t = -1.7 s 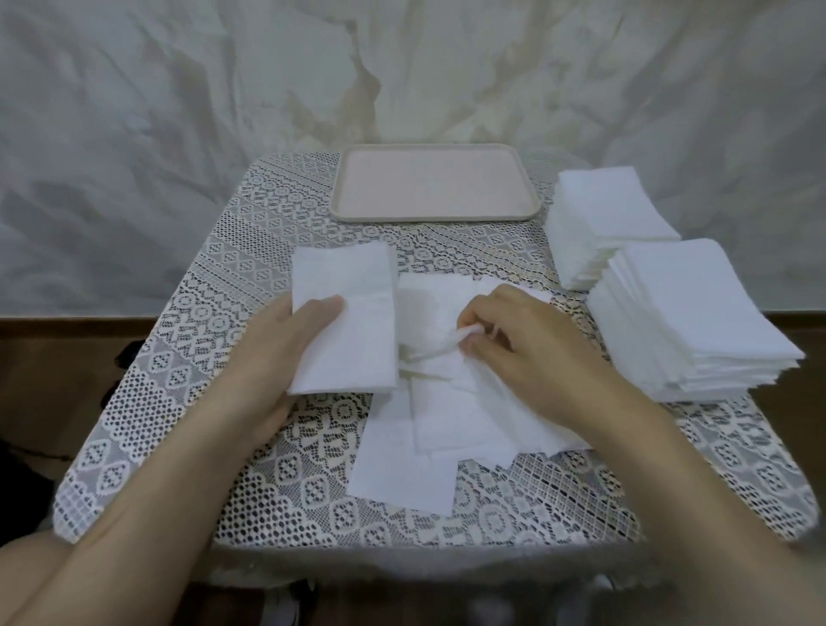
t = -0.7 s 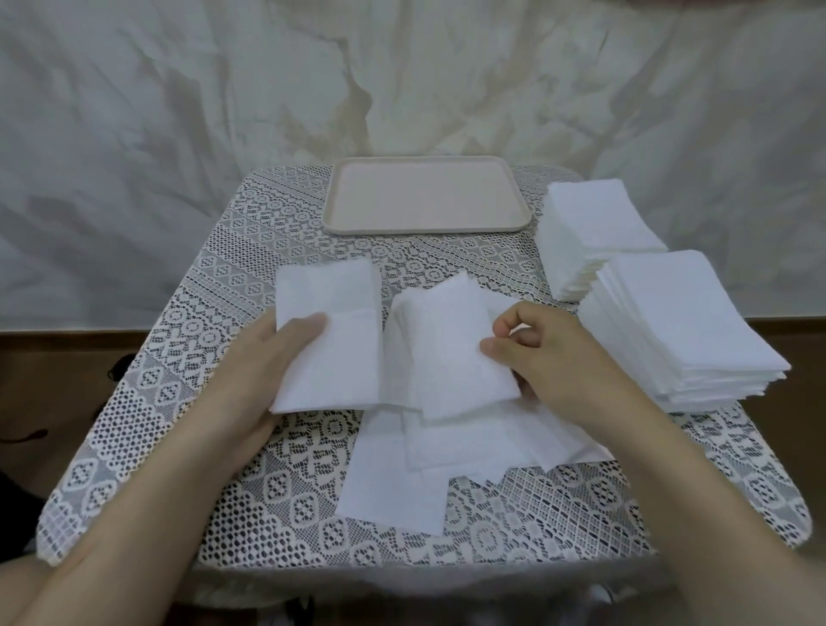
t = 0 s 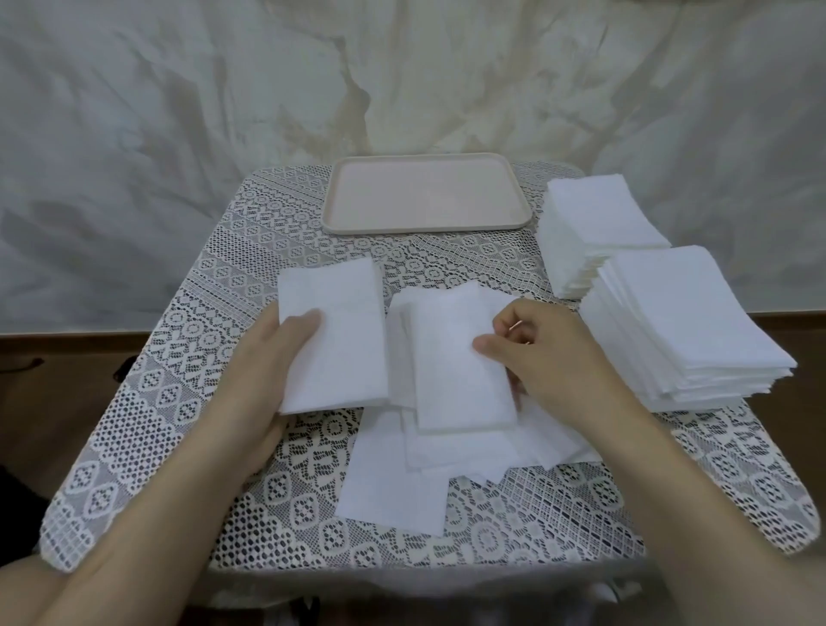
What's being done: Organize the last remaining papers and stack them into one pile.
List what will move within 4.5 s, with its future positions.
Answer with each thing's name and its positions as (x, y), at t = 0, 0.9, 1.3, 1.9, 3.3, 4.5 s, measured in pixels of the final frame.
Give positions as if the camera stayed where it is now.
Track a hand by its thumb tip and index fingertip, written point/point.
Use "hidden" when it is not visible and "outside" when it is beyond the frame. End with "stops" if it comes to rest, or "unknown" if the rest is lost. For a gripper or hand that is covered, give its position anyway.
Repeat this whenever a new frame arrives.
small stack of white paper napkins: (334, 336) (393, 365) (394, 365) (399, 365) (355, 350) (354, 346)
white paper napkin: (460, 359) (396, 363) (396, 365) (403, 366) hidden hidden
white paper napkins: hidden hidden hidden hidden (523, 384) (498, 379)
left hand: (313, 310)/(323, 293) (351, 319)/(370, 297) (350, 325)/(374, 300) (350, 331)/(376, 302) (343, 335)/(347, 312) (340, 331)/(353, 311)
right hand: (475, 339)/(499, 347) (438, 335)/(445, 355) (447, 333)/(454, 355) (446, 331)/(454, 349) (507, 360)/(505, 335) (497, 349)/(538, 377)

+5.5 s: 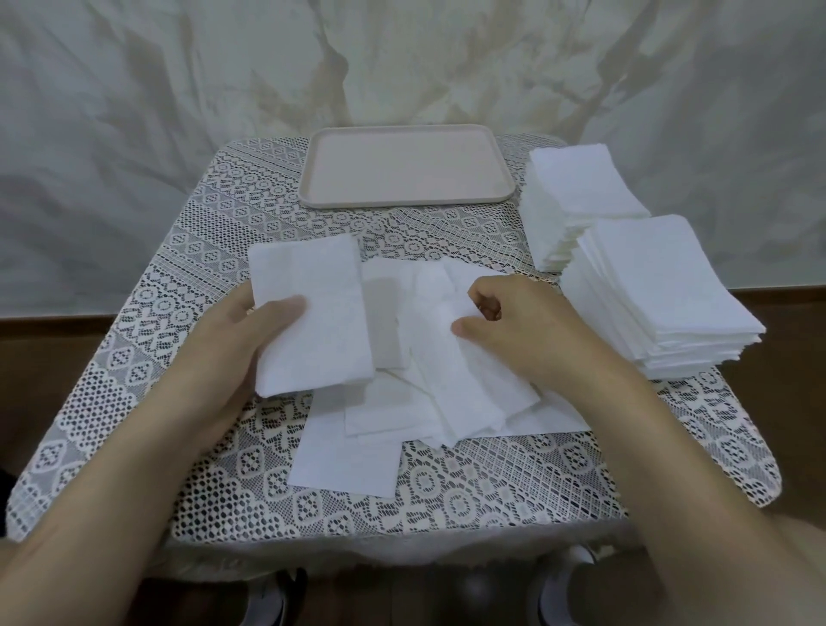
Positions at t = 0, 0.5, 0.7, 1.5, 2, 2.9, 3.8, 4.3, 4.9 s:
small stack of white paper napkins: (312, 315) (311, 310) (311, 310) (312, 310) (316, 312) (317, 317) (347, 326) (366, 332) (373, 335)
white paper napkins: (470, 358) (483, 361) (477, 358) (468, 329) (450, 351) (456, 351) (443, 320) (412, 328) (395, 337)
left hand: (297, 297)/(308, 280) (294, 293)/(305, 274) (295, 291)/(307, 273) (296, 292)/(309, 275) (300, 296)/(313, 275) (299, 297)/(311, 277) (319, 297)/(336, 280) (331, 299)/(355, 284) (338, 306)/(360, 288)
right hand: (454, 324)/(487, 330) (489, 314)/(513, 324) (475, 315)/(499, 329) (505, 276)/(506, 287) (468, 302)/(477, 299) (465, 327)/(478, 330) (464, 293)/(452, 286) (431, 301)/(431, 300) (413, 306)/(422, 314)

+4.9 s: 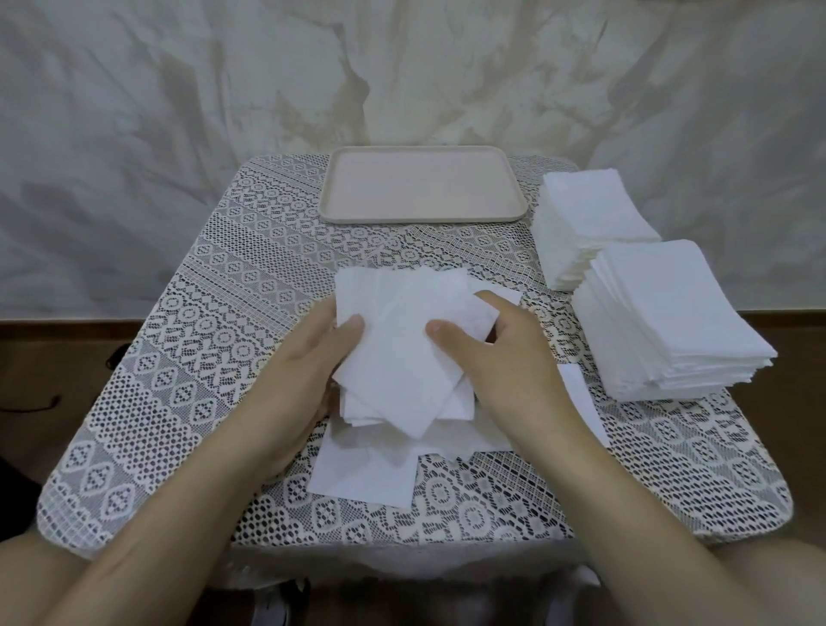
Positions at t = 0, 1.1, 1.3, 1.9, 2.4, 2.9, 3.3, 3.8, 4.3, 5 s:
small stack of white paper napkins: (392, 348) (394, 352) (395, 353) (407, 361) (389, 349) (381, 349) (373, 354) (336, 327) (316, 320) (320, 322)
white paper napkins: (413, 351) (403, 354) (413, 343) (413, 356) (393, 345) (382, 346) hidden hidden hidden hidden
white paper napkins: hidden hidden hidden hidden hidden hidden hidden (413, 323) (399, 328) (432, 322)
left hand: (360, 320)/(381, 303) (356, 320)/(375, 302) (358, 326)/(381, 317) (366, 323)/(392, 316) (349, 314)/(369, 297) (348, 318)/(360, 297) (361, 314)/(350, 296) (324, 307)/(319, 282) (305, 302)/(307, 279) (308, 303)/(308, 278)
right hand: (432, 321)/(441, 330) (441, 317)/(444, 331) (457, 301)/(462, 303) (439, 292)/(457, 288) (434, 332)/(448, 354) (412, 326)/(410, 338) (393, 341)/(402, 308) (411, 334)/(403, 349) (407, 332)/(433, 339) (447, 315)/(471, 335)

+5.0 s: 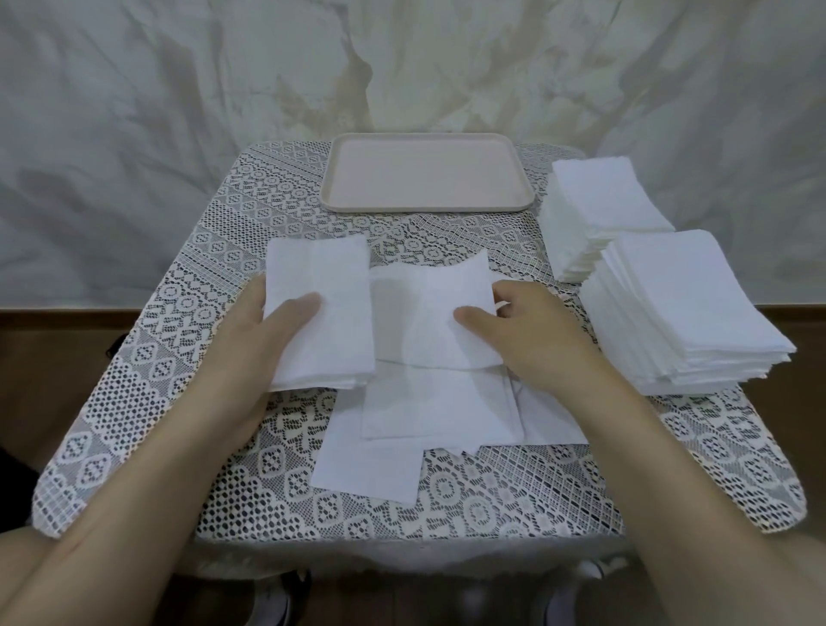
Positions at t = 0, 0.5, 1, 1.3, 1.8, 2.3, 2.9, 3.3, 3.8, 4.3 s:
small stack of white paper napkins: (321, 312) (325, 315) (327, 311) (327, 313) (333, 317) stops
white paper napkins: (436, 314) (416, 306) (449, 292) (471, 310) (471, 340) (467, 350) (464, 352) (462, 351) (470, 349) (465, 331)
left hand: (310, 292)/(310, 267) (315, 292)/(314, 269) (316, 289)/(314, 271) (316, 291)/(314, 271) (322, 296)/(324, 271) (324, 296)/(321, 271) stops
right hand: (452, 306)/(476, 326) (422, 311)/(443, 318) (464, 302)/(454, 298) (481, 316)/(468, 308) (490, 304)/(516, 332) (463, 343)/(513, 352) (466, 336)/(496, 349) (457, 330)/(468, 332) (480, 309)/(505, 327) (459, 308)/(471, 304)

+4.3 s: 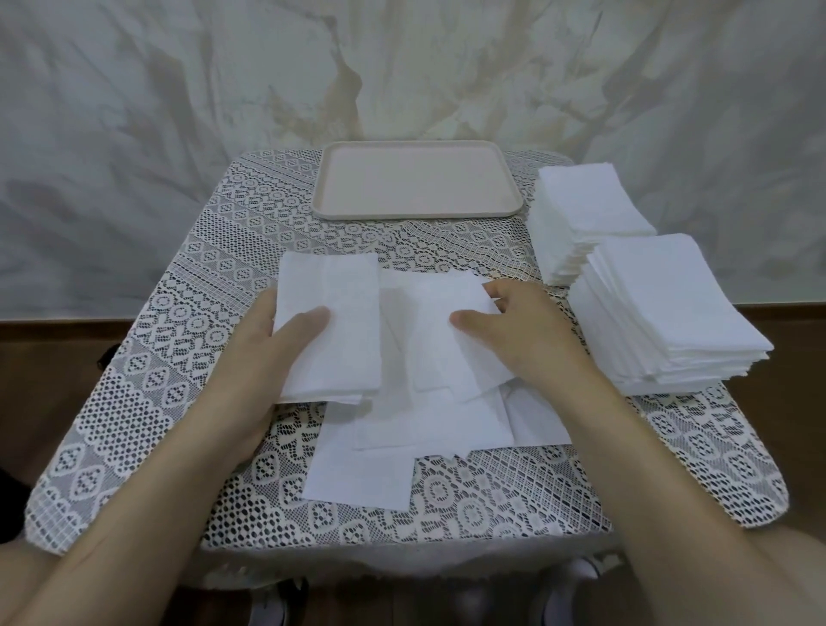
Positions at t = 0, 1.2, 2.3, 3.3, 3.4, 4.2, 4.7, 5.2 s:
small stack of white paper napkins: (330, 327) (328, 322) (372, 319) (384, 332) (386, 333) (387, 334) (391, 333) (336, 314)
white paper napkins: (457, 336) (476, 276) (428, 290) (410, 332) (411, 334) (411, 338) (394, 328) hidden
left hand: (322, 306)/(319, 280) (317, 305)/(317, 280) (343, 284)/(359, 265) (347, 303)/(367, 281) (352, 304)/(369, 277) (350, 314)/(364, 284) (361, 310)/(371, 277) (322, 312)/(324, 287)
right hand: (450, 312)/(462, 309) (499, 258)/(489, 257) (443, 258)/(439, 252) (419, 296)/(435, 314) (414, 296)/(438, 318) (430, 303)/(455, 318) (418, 293)/(437, 313) (437, 348)/(448, 342)

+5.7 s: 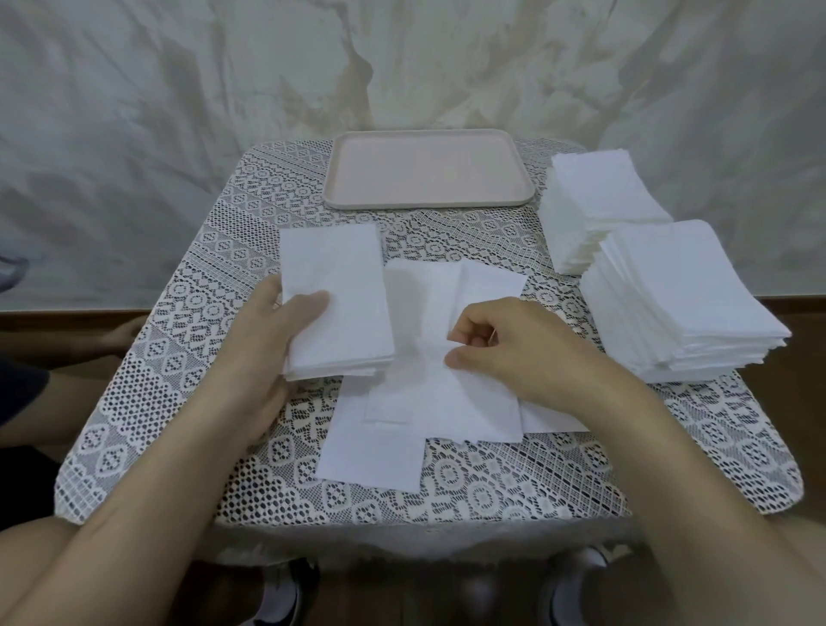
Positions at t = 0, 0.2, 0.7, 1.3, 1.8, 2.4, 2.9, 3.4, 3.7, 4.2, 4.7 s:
small stack of white paper napkins: (337, 301) (321, 292) (327, 297) (332, 299) (381, 309) (396, 313) (368, 302) (387, 307) (328, 292) (286, 303) (309, 297)
white paper napkins: (445, 390) (457, 331) (457, 342) (458, 343) (429, 292) (397, 297) (441, 265) (394, 292) hidden hidden hidden
white paper napkin: (372, 430) (372, 430) (372, 430) (372, 430) (372, 430) (372, 430) (372, 430) (372, 430) (372, 430) (367, 401) (413, 318)
left hand: (323, 294)/(321, 270) (307, 288)/(306, 261) (313, 291)/(312, 263) (318, 293)/(315, 269) (357, 293)/(367, 271) (360, 293)/(370, 268) (333, 284)/(347, 267) (346, 279)/(356, 261) (307, 286)/(314, 270) (262, 297)/(270, 286) (288, 289)/(294, 275)
right hand: (446, 358)/(459, 354) (468, 306)/(482, 312) (476, 314)/(488, 319) (465, 321)/(490, 328) (459, 274)/(470, 289) (447, 280)/(454, 301) (485, 264)/(486, 280) (426, 286)/(445, 299) (410, 306)/(433, 334) (395, 357)/(415, 367) (433, 301)/(460, 312)

